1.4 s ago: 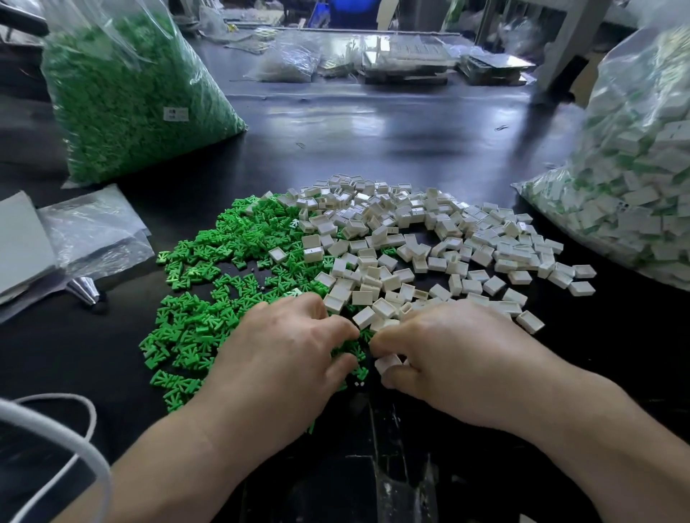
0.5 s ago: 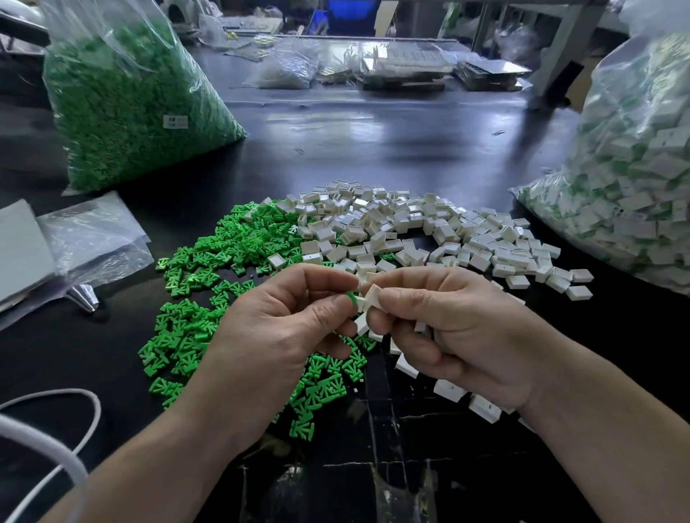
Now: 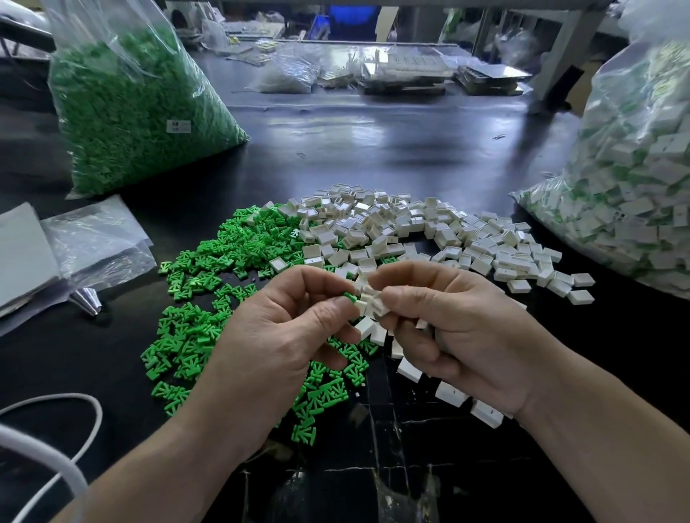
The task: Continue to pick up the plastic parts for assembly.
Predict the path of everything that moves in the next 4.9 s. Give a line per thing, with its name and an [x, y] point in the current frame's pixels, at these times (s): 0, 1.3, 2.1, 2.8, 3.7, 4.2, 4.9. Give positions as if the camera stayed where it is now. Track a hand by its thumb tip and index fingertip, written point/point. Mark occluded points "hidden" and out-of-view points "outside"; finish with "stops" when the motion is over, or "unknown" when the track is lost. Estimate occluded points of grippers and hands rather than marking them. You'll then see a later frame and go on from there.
white plastic shell: [374, 303] [353, 313] hidden hidden hidden hidden hidden
green plastic clip: [350, 298] [346, 318] hidden hidden hidden hidden hidden
white plastic shell: hidden hidden hidden hidden [368, 326] [382, 300] [372, 296]
handful of assembled white and green parts: [422, 325] [402, 350] [400, 351] [473, 289] [441, 315] [426, 328] [422, 330]
left hand: [352, 307]/[359, 300] [345, 293]/[380, 300] [356, 306]/[372, 300] [327, 291]/[340, 288] [349, 355]/[342, 326] [349, 310]/[342, 323] [342, 297]/[353, 284]
right hand: [379, 301]/[363, 290] [359, 311]/[343, 322] [357, 310]/[332, 319] [465, 252]/[433, 245] [360, 311]/[367, 315] [383, 299]/[382, 297] [375, 300]/[377, 305]

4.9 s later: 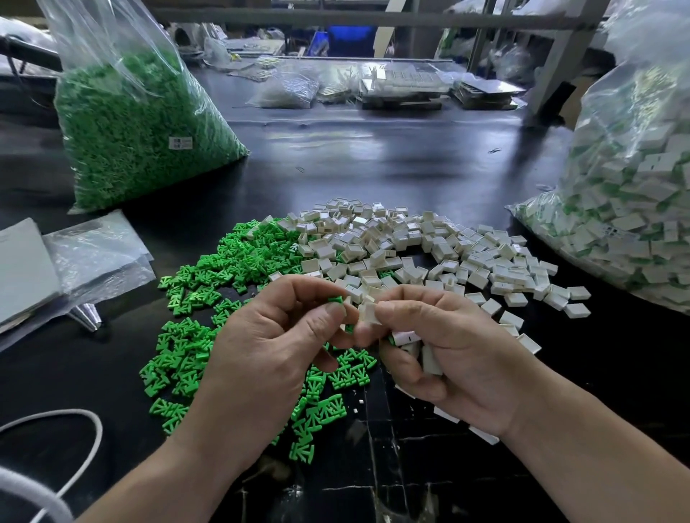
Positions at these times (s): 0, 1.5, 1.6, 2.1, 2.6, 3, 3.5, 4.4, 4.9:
white plastic shell: [369, 313] [360, 330] [358, 330] [356, 326] [356, 319] [356, 314] [356, 307] hidden hidden
green plastic clip: [336, 301] [351, 331] [351, 331] [351, 327] hidden hidden hidden hidden hidden
handful of assembled white and green parts: [418, 347] hidden hidden hidden hidden hidden [403, 359] [453, 310] hidden
left hand: [340, 315]/[351, 302] [356, 305]/[389, 311] [350, 310]/[383, 314] [351, 308]/[382, 312] [365, 317]/[381, 310] [354, 319]/[373, 311] [354, 316]/[366, 304] [350, 339]/[333, 294] [345, 359]/[324, 320]
right hand: [372, 317]/[374, 321] [365, 331]/[344, 346] [364, 335]/[342, 345] [356, 325]/[353, 351] [358, 322]/[368, 354] [354, 323]/[358, 356] [359, 305]/[365, 358] [423, 273]/[412, 266] [375, 311]/[380, 283]

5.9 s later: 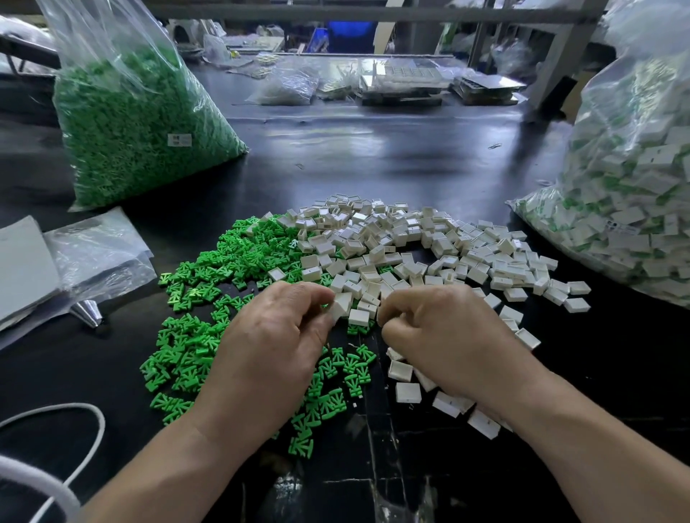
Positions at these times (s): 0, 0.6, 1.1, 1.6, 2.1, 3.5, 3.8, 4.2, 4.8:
white plastic shell: hidden [394, 307] [383, 306] [380, 310] [363, 306] [349, 302] [354, 304] [361, 308] [373, 313]
green plastic clip: hidden hidden hidden [341, 302] [348, 303] [344, 303] [348, 305] [353, 308] [361, 312]
handful of assembled white and green parts: hidden [429, 331] [426, 335] [427, 340] hidden hidden hidden hidden [402, 350]
left hand: [339, 312]/[337, 294] [349, 349]/[340, 331] [358, 359]/[351, 334] [329, 293]/[344, 311] [334, 300]/[355, 314] [340, 292]/[361, 325] [290, 263]/[381, 314] [282, 270]/[360, 340] [365, 324]/[365, 310]
right hand: [389, 316]/[374, 325] [385, 294]/[401, 314] [380, 307]/[385, 313] [378, 312]/[379, 318] [367, 305]/[367, 307] [351, 293]/[356, 322] [305, 363]/[313, 393] [294, 362]/[295, 407] [366, 305]/[367, 328]

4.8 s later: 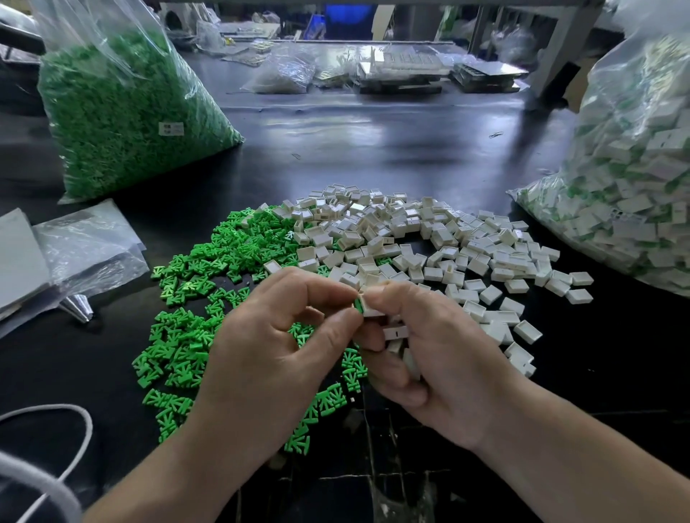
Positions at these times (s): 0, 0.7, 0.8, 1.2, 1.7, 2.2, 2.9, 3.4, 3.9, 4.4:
white plastic shell: hidden [345, 330] [347, 331] [346, 297] [393, 284] [388, 293] [369, 302] [363, 303] [361, 305] [357, 314]
green plastic clip: hidden hidden hidden hidden hidden hidden [354, 302] [351, 302] [351, 305] [347, 314]
handful of assembled white and green parts: [400, 344] [424, 307] [425, 310] [421, 328] [430, 317] [430, 322] [422, 344] [419, 348] [416, 351] hidden
left hand: [362, 318]/[362, 303] [345, 343]/[341, 331] [347, 332]/[338, 333] [360, 315]/[352, 290] [365, 323]/[360, 311] [362, 343]/[350, 341] [346, 307]/[350, 301] [345, 304]/[345, 300] [346, 299]/[353, 301] [351, 301]/[379, 297]
right hand: [363, 297]/[364, 321] [394, 280]/[389, 272] [391, 281]/[390, 281] [374, 293]/[379, 296] [388, 279]/[395, 284] [390, 297]/[372, 285] [363, 311]/[356, 295] [365, 304]/[354, 299] [365, 306]/[357, 313] [362, 313]/[346, 329]

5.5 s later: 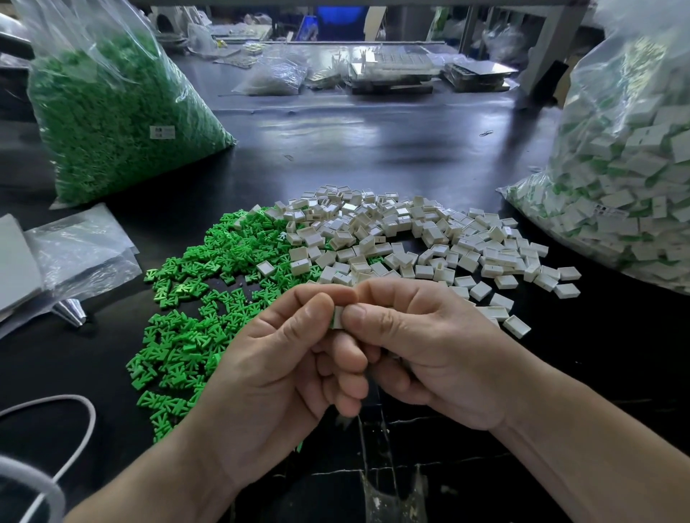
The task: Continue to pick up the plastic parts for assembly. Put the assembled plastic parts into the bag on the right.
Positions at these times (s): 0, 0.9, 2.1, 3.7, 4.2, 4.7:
white plastic shell: [337, 317] [341, 303] [334, 297] hidden hidden hidden
green plastic clip: [331, 319] [334, 302] hidden hidden hidden hidden
handful of assembled white and green parts: hidden [389, 347] [384, 356] [498, 195] hidden hidden
left hand: [335, 309]/[358, 298] [341, 318]/[355, 297] [346, 316]/[351, 286] [347, 326]/[358, 326] unknown
right hand: [344, 310]/[331, 325] [347, 304]/[348, 327] [339, 307]/[335, 334] [479, 143]/[475, 153] unknown

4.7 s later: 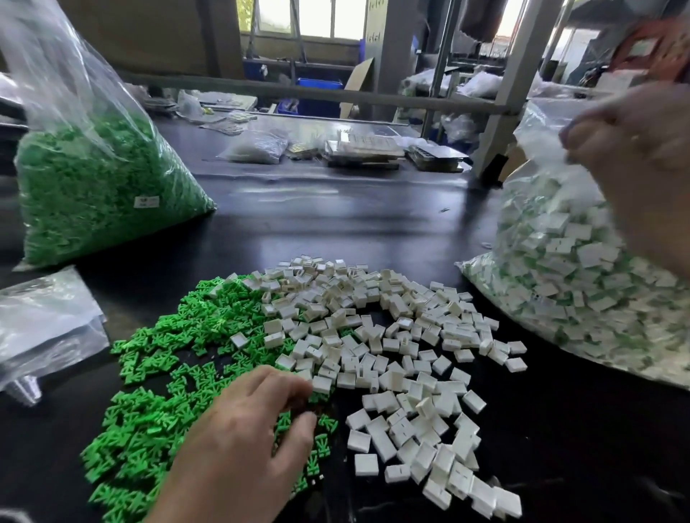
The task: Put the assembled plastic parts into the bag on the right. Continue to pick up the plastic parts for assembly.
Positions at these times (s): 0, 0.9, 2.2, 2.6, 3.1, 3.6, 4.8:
white plastic shell: hidden hidden [324, 373] [324, 372] [316, 391] hidden hidden
green plastic clip: hidden hidden [293, 368] [311, 373] [309, 390] [306, 406] [301, 388]
left hand: [321, 420]/[323, 395] [313, 440]/[305, 402] [303, 386]/[312, 364] [309, 389]/[313, 371] [314, 381]/[331, 371] [309, 389]/[327, 393] [294, 384]/[325, 372]
right hand: [581, 188]/[559, 196] [345, 390]/[341, 390] [325, 387]/[315, 369] [323, 383]/[313, 382] [314, 386]/[308, 410] [306, 408]/[299, 431] [307, 380]/[287, 398]

